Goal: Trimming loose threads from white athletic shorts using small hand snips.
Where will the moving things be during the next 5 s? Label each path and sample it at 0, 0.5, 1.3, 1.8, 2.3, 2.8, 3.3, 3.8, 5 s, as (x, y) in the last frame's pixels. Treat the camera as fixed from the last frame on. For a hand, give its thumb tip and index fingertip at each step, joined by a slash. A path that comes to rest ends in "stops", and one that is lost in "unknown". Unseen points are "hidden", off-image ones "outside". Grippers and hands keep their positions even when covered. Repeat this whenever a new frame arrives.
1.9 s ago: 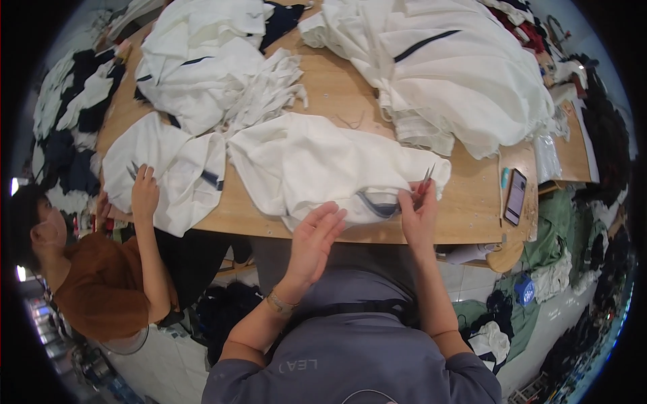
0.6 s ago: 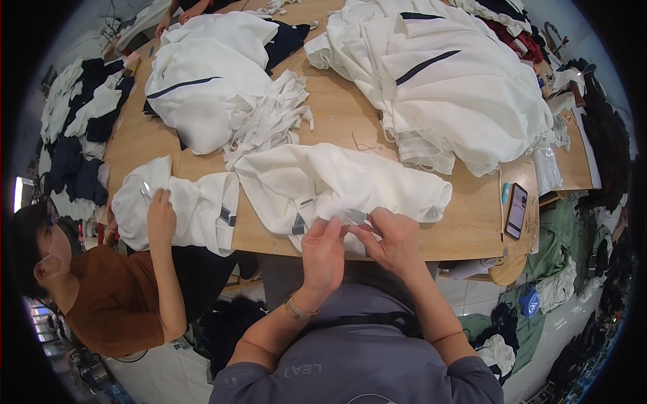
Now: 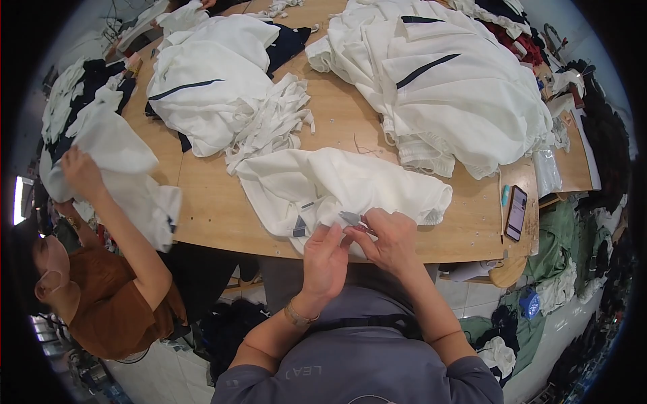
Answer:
left hand: (334, 229)/(340, 207) (331, 228)/(341, 214) (334, 230)/(342, 222) (336, 231)/(345, 230) (338, 233)/(348, 231) (333, 222)/(346, 214) (339, 227)/(347, 222) stops

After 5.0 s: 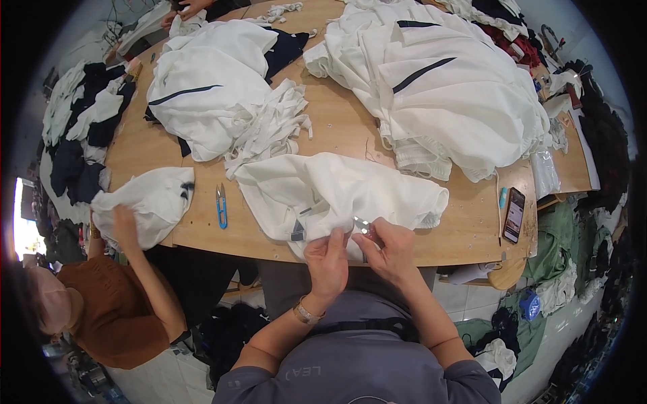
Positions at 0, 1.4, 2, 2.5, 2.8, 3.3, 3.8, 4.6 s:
red-handled thread snips: (365, 228) (361, 230) (360, 231) (360, 231) (367, 225) (383, 214) (397, 194) (370, 228)
left hand: (334, 231)/(340, 225) (336, 234)/(344, 229) (333, 232)/(341, 231) (329, 233)/(341, 233) (333, 233)/(345, 229) (337, 231)/(338, 223) (308, 206)/(318, 212) (325, 206)/(331, 213)
right hand: (354, 237)/(374, 239) (352, 239)/(373, 239) (350, 239)/(374, 238) (349, 238)/(374, 236) (353, 231)/(376, 232) (363, 212)/(374, 210) (371, 202)/(388, 203) (360, 240)/(380, 236)

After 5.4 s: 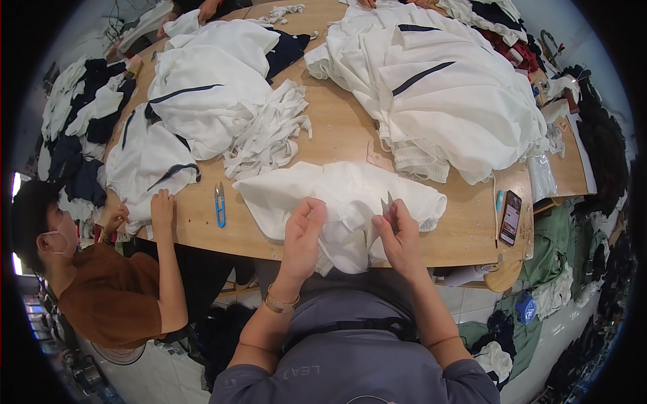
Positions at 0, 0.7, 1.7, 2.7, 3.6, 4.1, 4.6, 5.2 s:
white shorts with navy trim: (338, 202) (332, 199) (337, 196) (335, 195) stops
red-handled thread snips: (389, 211) (445, 203) (383, 236) (371, 239) (383, 245) (368, 241) (374, 245) (377, 224)
left hand: (319, 206)/(327, 211) (268, 197)/(261, 195) (341, 247)/(340, 241) (357, 248)/(346, 234) (331, 227)/(344, 222) (340, 235)/(345, 230) (341, 235)/(350, 232) (347, 251)/(348, 247)
right hand: (372, 218)/(386, 222) (433, 195)/(437, 189) (369, 234)/(367, 228) (361, 244)/(361, 239) (368, 254)/(375, 244) (358, 248)/(374, 245) (355, 247)/(368, 238) (361, 223)/(367, 234)

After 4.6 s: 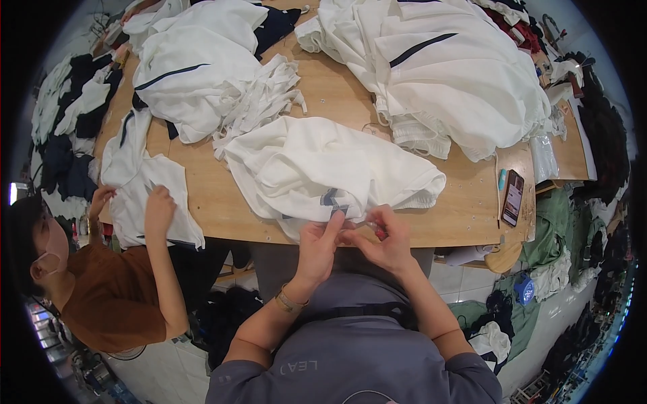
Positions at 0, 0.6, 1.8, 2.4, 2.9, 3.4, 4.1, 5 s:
white shorts with navy trim: (323, 170) (325, 170) (329, 173) (332, 173) (323, 172) (310, 168) (311, 169) (311, 173)
red-handled thread snips: (373, 225) (376, 203) (360, 236) (458, 199) (443, 187) (400, 210) (387, 209) (426, 195)
left hand: (338, 216)/(347, 212) (344, 232)/(345, 227) (347, 244)/(326, 243) (344, 225)/(337, 204) (373, 178)/(380, 177) (346, 186)/(354, 182) (348, 197)/(349, 176) (316, 184)/(319, 163)
right hand: (353, 228)/(367, 218) (359, 202)/(365, 213) (351, 239)/(368, 236) (445, 190)/(450, 200) (424, 186)/(433, 188) (384, 215)/(395, 213) (376, 216)/(396, 212) (408, 196)/(411, 203)

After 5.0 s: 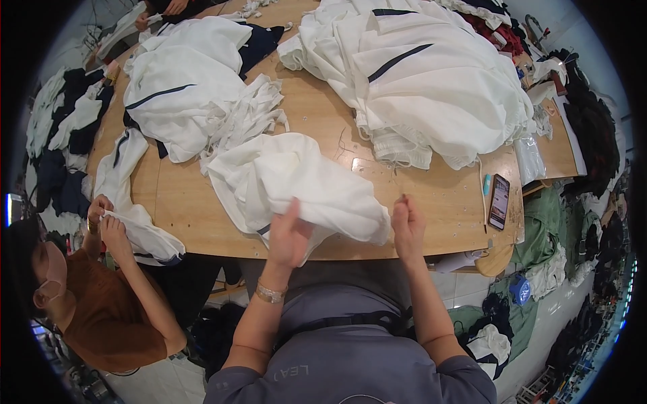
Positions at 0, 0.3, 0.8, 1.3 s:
white shorts with navy trim: (293, 190) (293, 187) (287, 187) (231, 87)
red-handled thread snips: (406, 205) (390, 197) (392, 196) hidden
left hand: (298, 201)/(301, 179) (261, 194)/(274, 181) (322, 217)/(316, 199) unknown
right hand: (389, 207)/(393, 214) (371, 204)/(383, 205) (354, 215)/(372, 207) (329, 154)/(358, 139)

